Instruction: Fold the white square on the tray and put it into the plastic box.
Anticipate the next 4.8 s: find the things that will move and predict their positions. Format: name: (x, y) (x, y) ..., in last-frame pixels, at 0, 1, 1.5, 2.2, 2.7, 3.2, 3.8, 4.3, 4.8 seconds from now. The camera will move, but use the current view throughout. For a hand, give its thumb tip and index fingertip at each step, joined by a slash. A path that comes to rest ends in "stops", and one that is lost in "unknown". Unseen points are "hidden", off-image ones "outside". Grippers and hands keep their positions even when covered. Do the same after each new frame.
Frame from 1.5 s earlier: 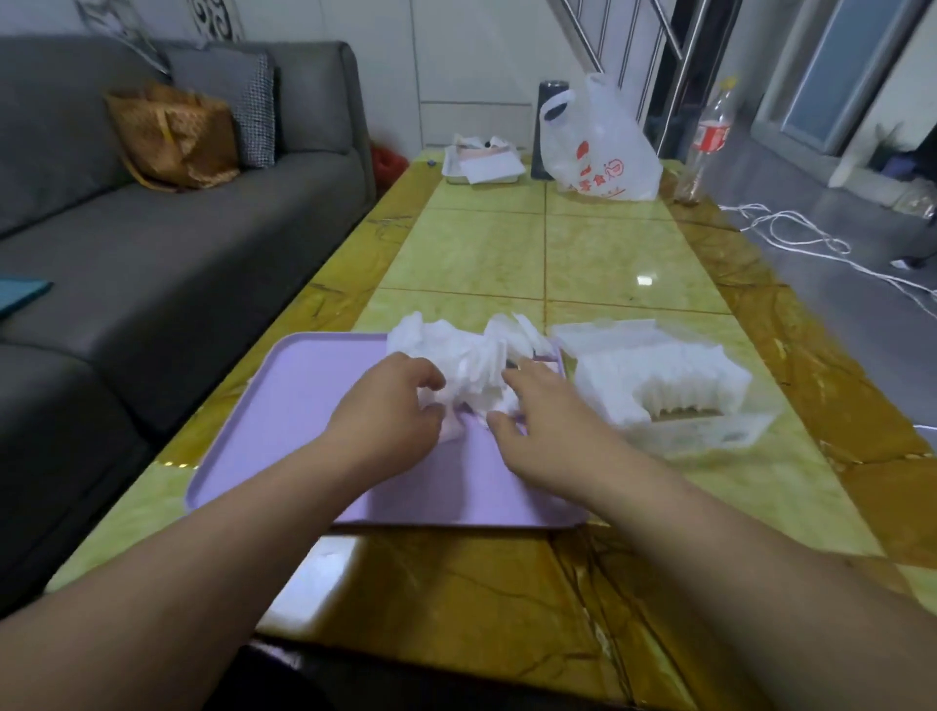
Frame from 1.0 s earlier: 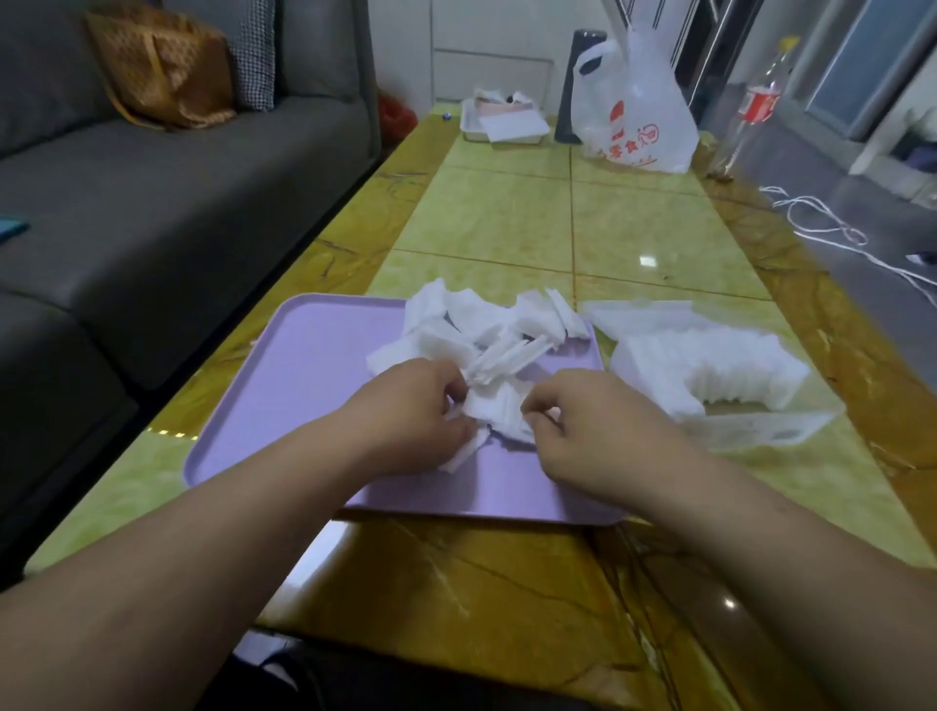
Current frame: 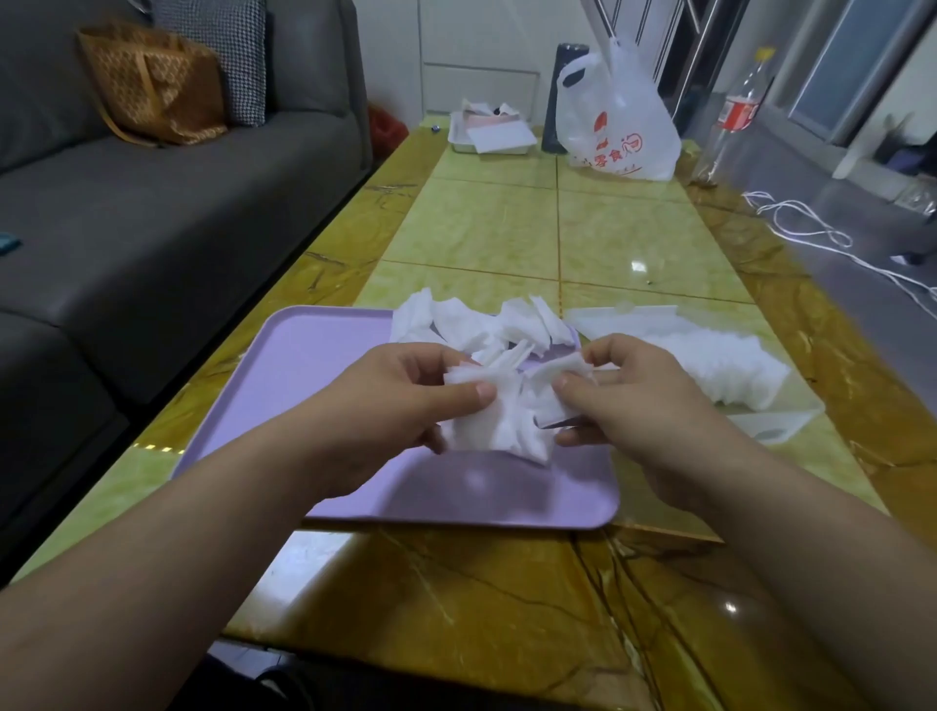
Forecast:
stack of white cotton squares: (553, 386) (510, 403) (506, 392) (525, 388) (527, 377) (525, 369) (537, 375) (512, 383) (521, 392)
left hand: (485, 396)/(489, 394) (508, 396)/(496, 384) (514, 379)/(499, 363) (485, 401)/(504, 393) (497, 374)/(505, 385) (468, 383)/(470, 388) (506, 374)/(510, 369) (517, 376)/(513, 376) (524, 376)/(498, 372)
right hand: (558, 380)/(562, 376) (531, 387)/(497, 396) (512, 393)/(481, 385) (538, 374)/(527, 368) (538, 366)/(531, 356) (550, 356)/(547, 348) (562, 376)/(554, 354) (536, 380)/(513, 358) (526, 389)/(517, 369)

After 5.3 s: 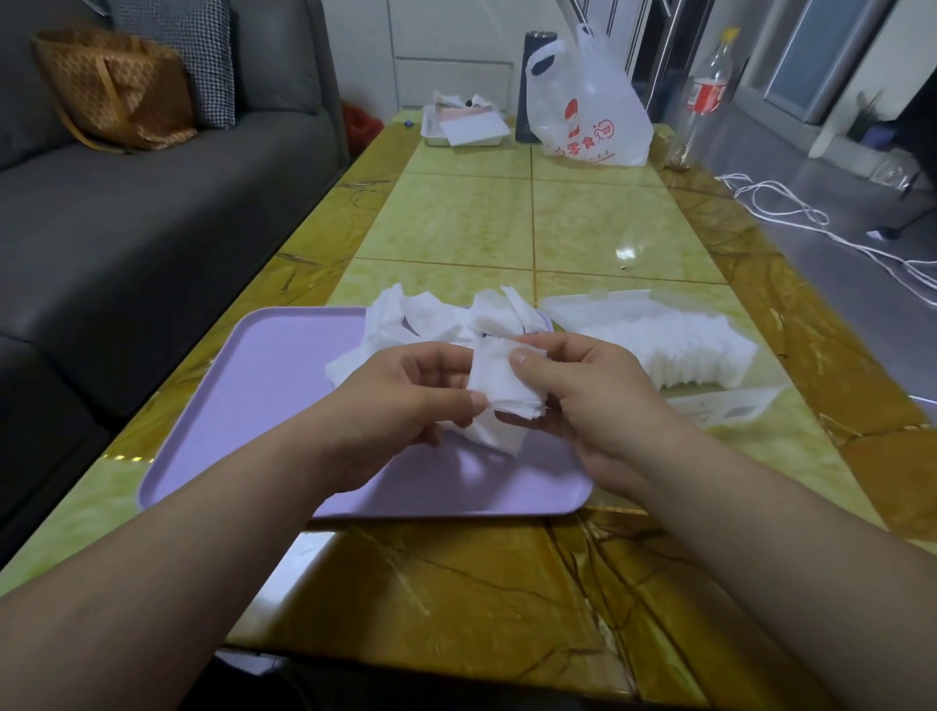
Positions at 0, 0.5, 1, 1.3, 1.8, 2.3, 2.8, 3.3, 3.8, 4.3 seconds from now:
stack of white cotton squares: (507, 377) (513, 369) (507, 366) (543, 349) (509, 348) (502, 342) (533, 359) (546, 344) (533, 358) (497, 365)
folded white cotton square: (495, 432) (495, 432) (495, 432) (495, 432) (495, 432) (495, 432) (495, 432) (504, 429) (462, 407) (464, 373)
left hand: (478, 405)/(491, 377) (489, 401)/(493, 372) (496, 422)/(502, 388) (470, 410)/(475, 408) (498, 362)/(498, 378) (508, 369)/(519, 369) (496, 417)/(496, 395) (505, 433)/(516, 375) (485, 423)/(485, 406) (472, 376)/(492, 368)
right hand: (512, 358)/(509, 353) (525, 347)/(517, 341) (526, 338)/(521, 332) (560, 330)/(557, 325) (532, 349)/(497, 338) (525, 333)/(502, 330) (544, 369)/(544, 326) (573, 337)/(560, 305) (551, 357)/(551, 323) (519, 369)/(515, 348)

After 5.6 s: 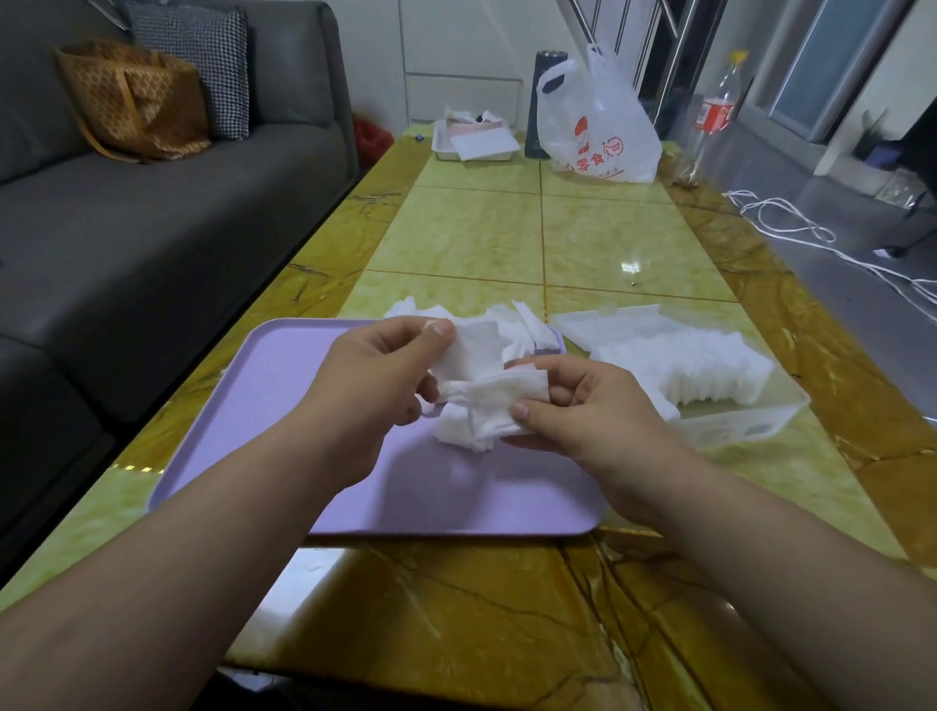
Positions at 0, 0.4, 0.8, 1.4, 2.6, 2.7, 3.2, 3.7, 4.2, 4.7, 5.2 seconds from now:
stack of white cotton squares: (501, 400) (511, 391) (505, 387) (543, 382) (498, 415) (498, 417) (496, 413) (495, 417) (559, 369) (558, 369) (514, 394)
folded white cotton square: (460, 430) (460, 430) (460, 430) (480, 421) hidden hidden hidden hidden hidden hidden hidden
left hand: (443, 330)/(455, 343) (494, 389)/(485, 390) (488, 384)/(477, 391) (474, 411)/(470, 399) (481, 427)/(480, 412) (481, 429)/(482, 415) (486, 442)/(468, 434) (492, 442)/(488, 433) (510, 432)/(528, 411) (486, 371)/(481, 334) (504, 399)/(493, 393)
right hand: (516, 414)/(507, 377) (511, 413)/(494, 378) (516, 407)/(494, 373) (548, 399)/(545, 373) (510, 438)/(487, 408) (517, 440)/(484, 409) (511, 434)/(495, 402) (509, 448)/(478, 377) (560, 379)/(564, 349) (559, 377)/(557, 352) (519, 409)/(507, 374)

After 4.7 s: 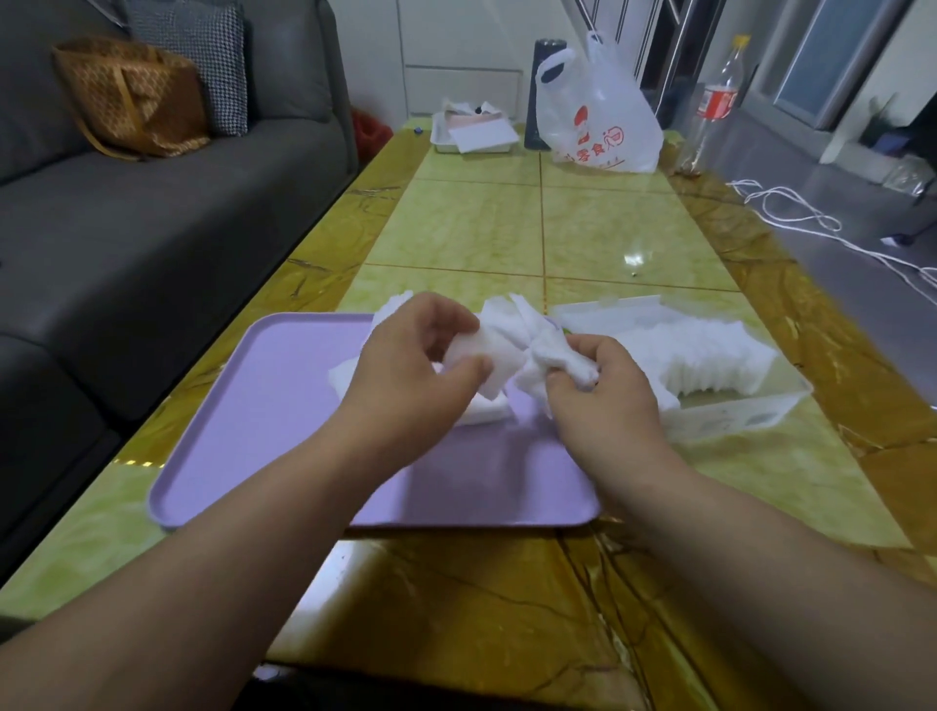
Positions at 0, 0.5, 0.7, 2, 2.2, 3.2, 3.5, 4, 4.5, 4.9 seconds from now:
stack of white cotton squares: (556, 361) (512, 385) (511, 392) (549, 372) (536, 379) (494, 406) (497, 410) (513, 394) (669, 317) (730, 351)
left hand: (483, 363)/(478, 326) (502, 391)/(491, 385) (502, 401)/(489, 395) (479, 400)/(480, 398) (468, 419)/(453, 375) (483, 423)/(462, 408) (490, 439)/(477, 383) (520, 429)/(492, 418) (633, 345)/(632, 333) (686, 387)/(690, 397)
right hand: (557, 369)/(556, 343) (517, 401)/(505, 366) (515, 399)/(496, 375) (558, 381)/(552, 344) (547, 389)/(540, 346) (508, 441)/(497, 378) (513, 438)/(494, 393) (523, 435)/(491, 347) (667, 334)/(666, 320) (700, 346)/(759, 377)

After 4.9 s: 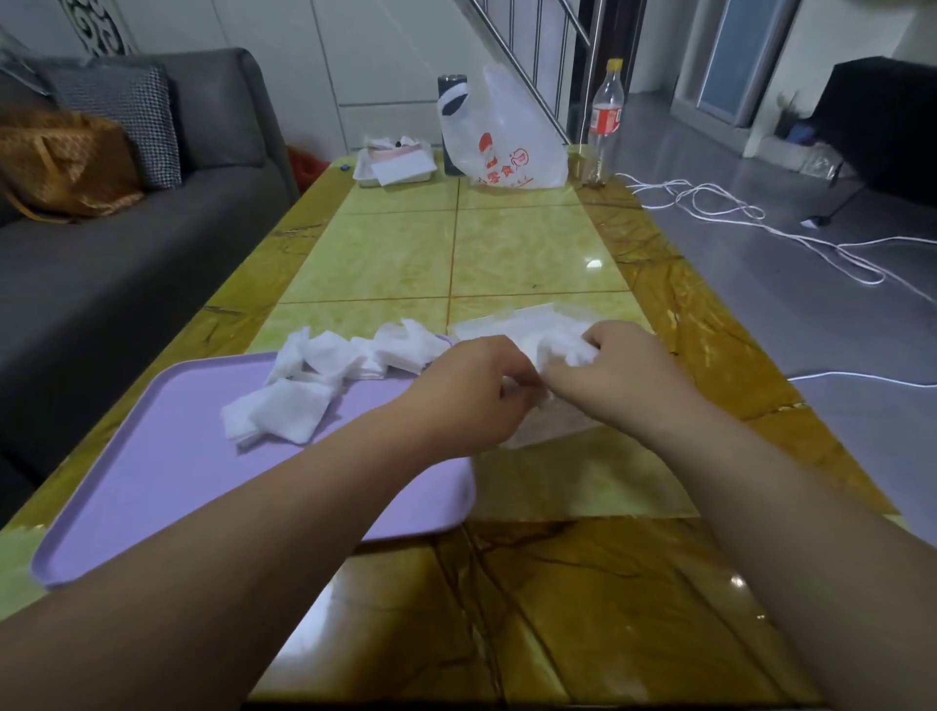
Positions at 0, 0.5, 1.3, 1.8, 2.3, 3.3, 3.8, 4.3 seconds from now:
stack of white cotton squares: (564, 352) (531, 384) (513, 395) stops
stack of white cotton squares: (281, 410) (281, 410) (324, 405) (378, 429) (430, 408) (402, 440) (405, 433) (407, 424)
left hand: (537, 388)/(543, 397) (520, 397)/(525, 399) (286, 417)/(292, 390) (353, 423)/(352, 409) (311, 415)/(311, 391) (358, 455)/(354, 422) (366, 444)/(355, 417) (375, 448)/(356, 447)
right hand: (545, 350)/(590, 372) (535, 376)/(570, 394) (359, 451)/(368, 429) (364, 446)/(373, 401) (392, 416)/(393, 411) (389, 428)/(354, 429) (366, 460)/(353, 435) (400, 445)/(352, 404)

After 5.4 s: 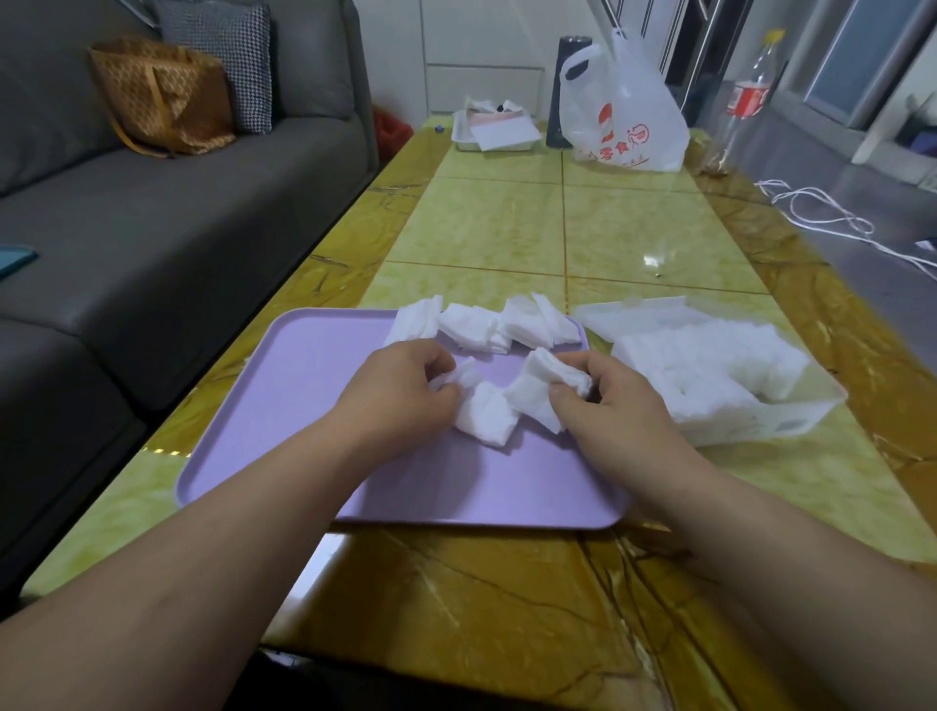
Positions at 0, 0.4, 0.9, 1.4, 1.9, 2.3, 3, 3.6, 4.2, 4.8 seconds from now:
stack of white cotton squares: (548, 386) (546, 385) (547, 378) (540, 387) (540, 388) (528, 397) (529, 403) (543, 396) (548, 392) (522, 395)
folded white cotton square: (486, 415) (486, 415) (486, 415) (486, 415) (486, 415) (486, 415) (486, 415) (486, 415) (487, 435) (502, 414)
left hand: (457, 381)/(453, 375) (460, 368)/(456, 371) (507, 383)/(511, 388) (513, 386)/(512, 386) (503, 377)/(505, 379) (522, 372)/(520, 375) (516, 379)/(514, 381) (482, 376)/(474, 359) (484, 423)/(477, 410) (509, 417)/(503, 385)
right hand: (559, 383)/(544, 366) (556, 387)/(539, 368) (547, 388)/(547, 372) (538, 393)/(538, 375) (542, 389)/(546, 372) (527, 402)/(515, 382) (546, 395)/(513, 384) (548, 409)/(538, 382) (557, 402)/(545, 381) (540, 405)/(522, 377)

